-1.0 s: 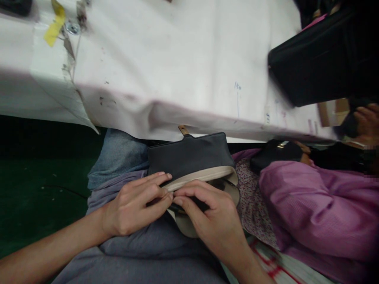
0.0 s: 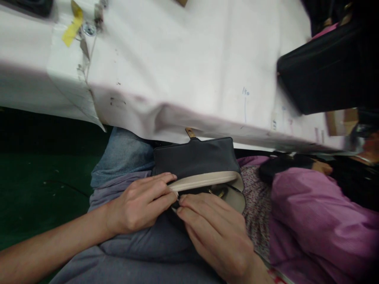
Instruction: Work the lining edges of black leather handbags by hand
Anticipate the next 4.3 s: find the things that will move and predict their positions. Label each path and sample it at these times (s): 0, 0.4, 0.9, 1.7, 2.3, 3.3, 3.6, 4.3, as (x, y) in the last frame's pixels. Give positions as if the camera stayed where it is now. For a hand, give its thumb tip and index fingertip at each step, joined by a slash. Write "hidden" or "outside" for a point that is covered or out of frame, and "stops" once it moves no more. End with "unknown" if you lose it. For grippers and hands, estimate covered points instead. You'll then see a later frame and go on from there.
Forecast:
black leather handbag with beige lining: (199, 177) (198, 178) (201, 175) (198, 180) (201, 187) (197, 184) (197, 184) (197, 188)
left hand: (162, 199)/(176, 198) (162, 200)/(175, 197) (172, 191)/(184, 192) (170, 199)/(181, 203) (176, 210)/(191, 212) (172, 206)/(178, 210) (176, 213)/(180, 215) (169, 213)/(174, 219)
right hand: (188, 214)/(177, 214) (190, 211)/(178, 211) (192, 202)/(183, 196) (187, 205)/(185, 206) (201, 219)/(195, 219) (196, 211)/(189, 209) (196, 218)/(188, 217) (191, 225)/(182, 218)

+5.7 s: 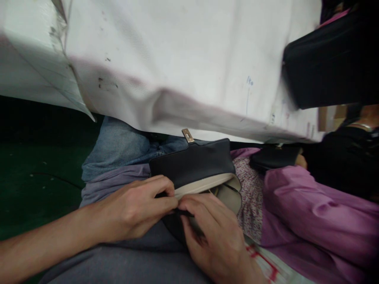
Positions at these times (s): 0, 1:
left hand: (165, 207)/(174, 210) (167, 209)/(183, 204)

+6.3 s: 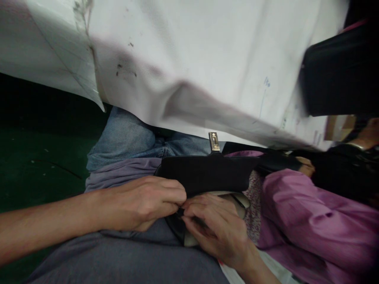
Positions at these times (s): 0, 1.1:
left hand: (170, 207)/(177, 221) (179, 218)/(192, 196)
right hand: (189, 215)/(188, 220) (196, 219)/(182, 207)

